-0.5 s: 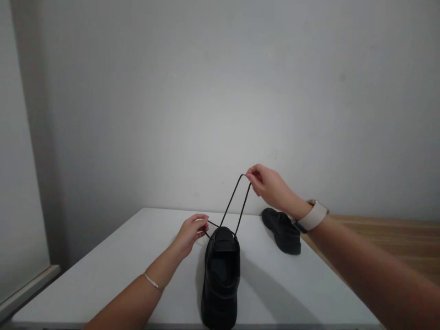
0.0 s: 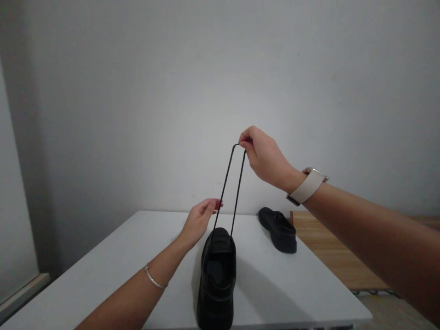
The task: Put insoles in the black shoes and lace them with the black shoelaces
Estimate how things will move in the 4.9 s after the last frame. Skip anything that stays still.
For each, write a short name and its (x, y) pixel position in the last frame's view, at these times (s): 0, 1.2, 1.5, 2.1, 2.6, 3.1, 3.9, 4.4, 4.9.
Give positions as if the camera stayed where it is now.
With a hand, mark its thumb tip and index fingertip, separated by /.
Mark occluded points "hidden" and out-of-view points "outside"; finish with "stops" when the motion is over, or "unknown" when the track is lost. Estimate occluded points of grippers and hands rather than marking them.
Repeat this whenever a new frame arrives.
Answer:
black shoelace: (228, 192) (219, 190) (221, 191) (219, 234) (216, 240) (215, 241) (215, 241) (220, 238) (222, 239)
left hand: (217, 200)/(224, 203) (231, 146)/(230, 163) (233, 146)/(232, 163) (146, 201)/(147, 203) (194, 241)/(198, 242) (203, 244)/(208, 246) (201, 245)/(208, 244) (212, 241)/(211, 240) (211, 244)/(215, 246)
right hand: (245, 143)/(241, 145) (229, 144)/(225, 140) (234, 147)/(235, 151) (290, 206)/(291, 209) (236, 235)/(235, 239) (230, 239)/(231, 243) (228, 240)/(230, 245) (229, 236)/(224, 236) (229, 239)/(224, 242)

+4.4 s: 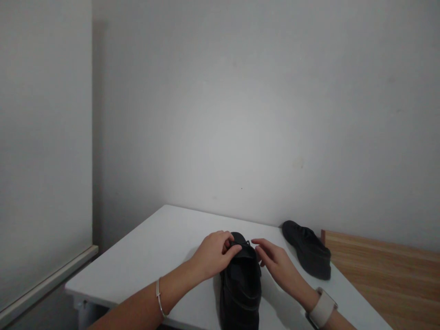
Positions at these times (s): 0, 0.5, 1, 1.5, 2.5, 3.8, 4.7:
black shoelace: (245, 246) (247, 246) (244, 234) (241, 248) (245, 250) (245, 241) (241, 252)
left hand: (239, 247)/(236, 246) (236, 250)/(239, 253) (216, 172)/(214, 172) (234, 243)/(224, 250) (234, 242)/(234, 249) (204, 203)/(206, 199) (228, 250)/(227, 254)
right hand: (256, 246)/(249, 244) (254, 248)/(249, 251) (291, 184)/(291, 190) (254, 245)/(260, 252) (264, 259)/(272, 266) (302, 216)/(300, 207) (256, 256)/(258, 260)

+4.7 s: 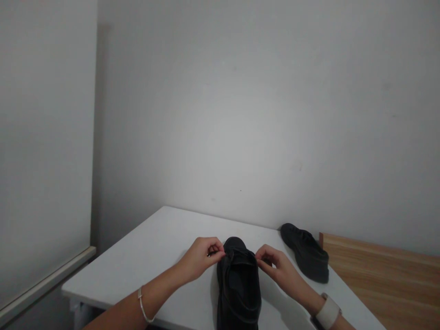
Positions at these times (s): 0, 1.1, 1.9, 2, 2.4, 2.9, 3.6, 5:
black shoelace: (239, 254) (243, 255) (248, 235) (244, 234) (243, 241) (239, 254) (240, 250) (242, 257)
left hand: (226, 253)/(225, 256) (233, 262)/(236, 266) (261, 214)/(255, 217) (259, 214)/(252, 216) (246, 225)/(244, 221) (224, 263)/(225, 258) (217, 227)/(221, 233) (232, 258)/(235, 262)
right hand: (254, 258)/(256, 262) (255, 257)/(249, 262) (254, 213)/(250, 209) (251, 218)/(245, 213) (245, 229)/(243, 228) (273, 234)/(272, 239) (265, 256)/(264, 260) (256, 262)/(255, 265)

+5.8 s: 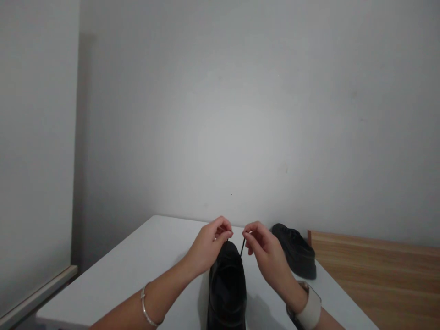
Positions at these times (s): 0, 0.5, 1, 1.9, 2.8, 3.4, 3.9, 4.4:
black shoelace: (237, 249) (238, 252) (236, 254) (236, 255) (238, 249) (239, 264) (239, 258) (238, 261)
left hand: (232, 235)/(233, 236) (243, 241)/(244, 244) (231, 253)/(235, 258) (224, 260)/(229, 268) (242, 255)/(240, 245) (234, 273)/(232, 271) (248, 265)/(248, 271) (231, 265)/(242, 264)
right hand: (244, 235)/(243, 239) (235, 234)/(237, 236) (236, 246)/(232, 255) (249, 245)/(253, 243) (235, 250)/(238, 253) (254, 244)/(255, 246) (243, 250)/(242, 251) (240, 258)/(236, 260)

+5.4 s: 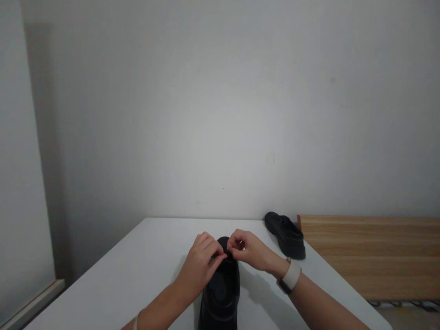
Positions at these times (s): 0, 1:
black leather shoe: (220, 286) (234, 274)
black shoelace: (226, 254) (233, 246)
left hand: (225, 255)/(221, 260) (194, 246)/(193, 246)
right hand: (234, 253)/(230, 253) (244, 298)/(239, 287)

